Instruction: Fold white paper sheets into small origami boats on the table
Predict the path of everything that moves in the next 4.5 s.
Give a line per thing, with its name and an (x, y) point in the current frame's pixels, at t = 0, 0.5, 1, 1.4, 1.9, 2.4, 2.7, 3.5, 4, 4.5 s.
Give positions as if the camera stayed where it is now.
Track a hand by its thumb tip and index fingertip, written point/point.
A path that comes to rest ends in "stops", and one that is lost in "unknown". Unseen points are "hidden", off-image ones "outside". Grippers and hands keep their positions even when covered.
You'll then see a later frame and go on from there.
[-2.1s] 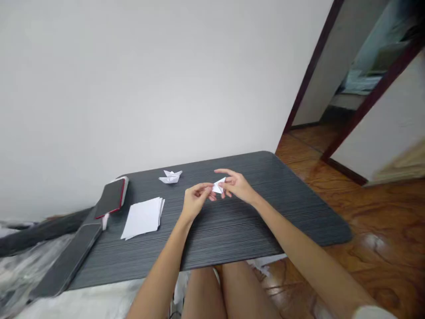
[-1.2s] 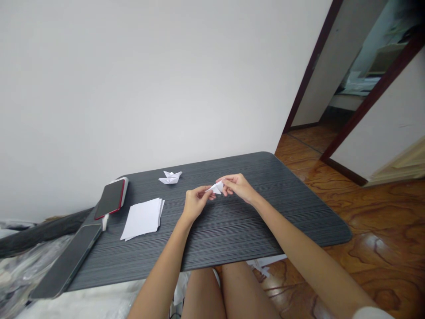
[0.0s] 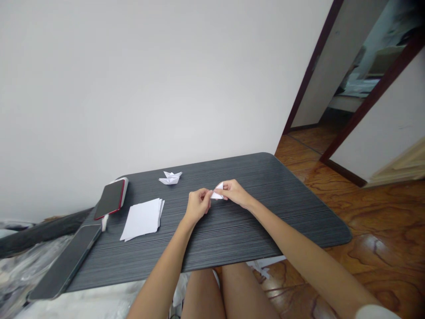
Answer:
small folded white paper: (218, 192) (217, 191) (214, 191) (214, 192) (214, 189) (213, 188) (213, 189) (215, 187) (212, 187) (212, 184)
left hand: (214, 191)/(214, 200) (213, 189)/(214, 197) (217, 195)/(215, 186) (216, 192)/(214, 186) (211, 189)/(212, 188) (214, 191)/(212, 184) (212, 189)/(215, 190) (215, 194)/(216, 187) (209, 188)/(210, 187) (212, 189)/(212, 182)
right hand: (214, 191)/(215, 194) (217, 196)/(215, 186) (215, 191)/(214, 185) (216, 190)/(212, 184) (216, 188)/(213, 188) (215, 188)/(215, 190) (215, 188)/(215, 191) (217, 185)/(218, 183) stops

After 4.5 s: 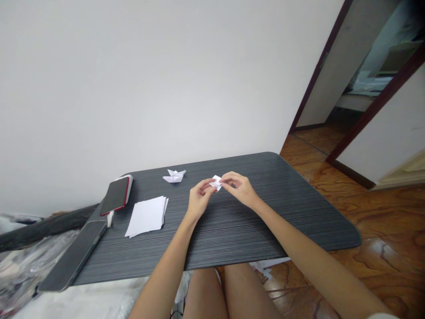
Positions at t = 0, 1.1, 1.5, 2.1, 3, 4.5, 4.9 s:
small folded white paper: (216, 183) (221, 193) (222, 195) (222, 186) (219, 186) (218, 190) (218, 191)
left hand: (217, 188)/(216, 181) (219, 191)/(220, 190) (221, 191)/(221, 190) (213, 190)/(217, 182) (215, 186)/(215, 183) (221, 191)/(220, 191) (219, 189)/(216, 188)

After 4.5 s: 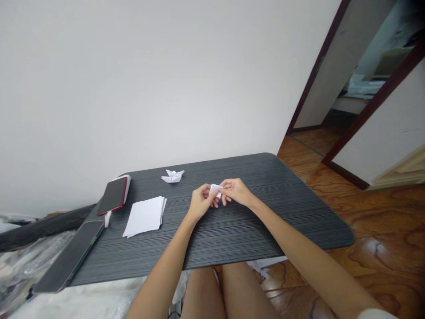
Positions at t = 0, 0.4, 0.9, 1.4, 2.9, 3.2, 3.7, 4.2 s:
left hand: (219, 191)/(218, 191) (218, 189)/(215, 188) (214, 189)/(210, 188) (215, 188)/(212, 190) (217, 193)/(217, 201) (216, 192)/(216, 199) (214, 193)/(212, 203) (217, 192)/(218, 188)

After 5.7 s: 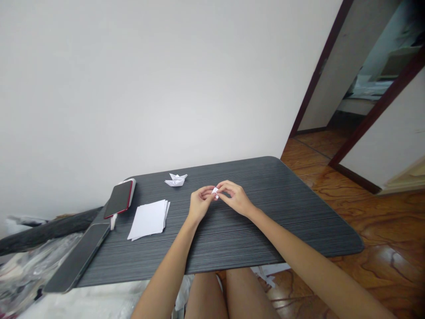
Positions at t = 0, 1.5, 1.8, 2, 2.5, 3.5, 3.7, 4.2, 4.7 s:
small folded white paper: (216, 191) (218, 198) (216, 200) (217, 201) (216, 201) (214, 194) stops
left hand: (218, 195)/(216, 189) (217, 197)/(219, 200) (200, 191)/(189, 183) (195, 192)/(178, 188) (199, 190)/(198, 184) (214, 193)/(216, 197) (214, 193)/(216, 197) (213, 193)/(215, 189) (212, 193)/(215, 194)

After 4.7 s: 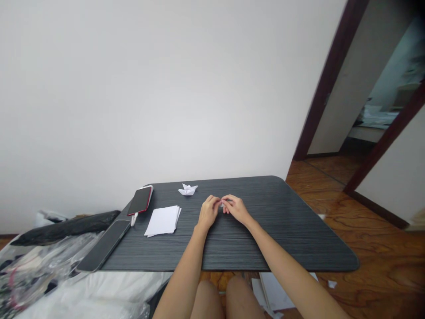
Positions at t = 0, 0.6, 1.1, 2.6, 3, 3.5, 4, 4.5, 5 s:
small folded white paper: (221, 204) (222, 204) (221, 204) (199, 198) (202, 196) (203, 195) (215, 192) (219, 194) (219, 195)
bunch of white paper boats: (188, 191) (188, 191) (188, 191) (191, 190) (227, 187) (243, 185) stops
left hand: (220, 201)/(222, 202) (220, 201)/(222, 204) (220, 201)/(222, 204) (196, 197)/(199, 199) (199, 195)/(201, 197) (202, 194)/(202, 196) (213, 191)/(213, 192) (217, 193)/(219, 195) (217, 194)/(219, 196)
right hand: (222, 201)/(221, 201) (223, 200)/(221, 202) (223, 199)/(220, 201) (192, 193)/(189, 192) (228, 190)/(226, 188) (244, 188)/(239, 186) (221, 189)/(218, 187) (219, 192)/(217, 193) (219, 192)/(217, 195)

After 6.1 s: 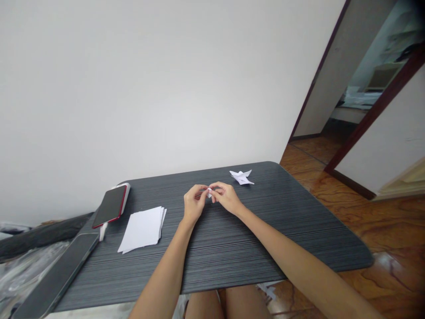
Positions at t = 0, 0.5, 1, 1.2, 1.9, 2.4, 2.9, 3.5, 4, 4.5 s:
left hand: (209, 191)/(209, 190) (207, 191)/(209, 193) (205, 191)/(207, 192) (205, 190)/(206, 191) (201, 187)/(201, 188) (212, 195)/(211, 188) (212, 194)/(211, 191) (213, 195)/(212, 187) (213, 196)/(213, 196) (214, 197)/(214, 199)
right hand: (209, 191)/(208, 190) (211, 191)/(209, 193) (211, 190)/(209, 192) (213, 189)/(211, 190) (212, 194)/(211, 192) (216, 192)/(213, 193) (215, 192)/(214, 192) (213, 194)/(212, 192) (213, 195)/(214, 198) (214, 195)/(214, 196)

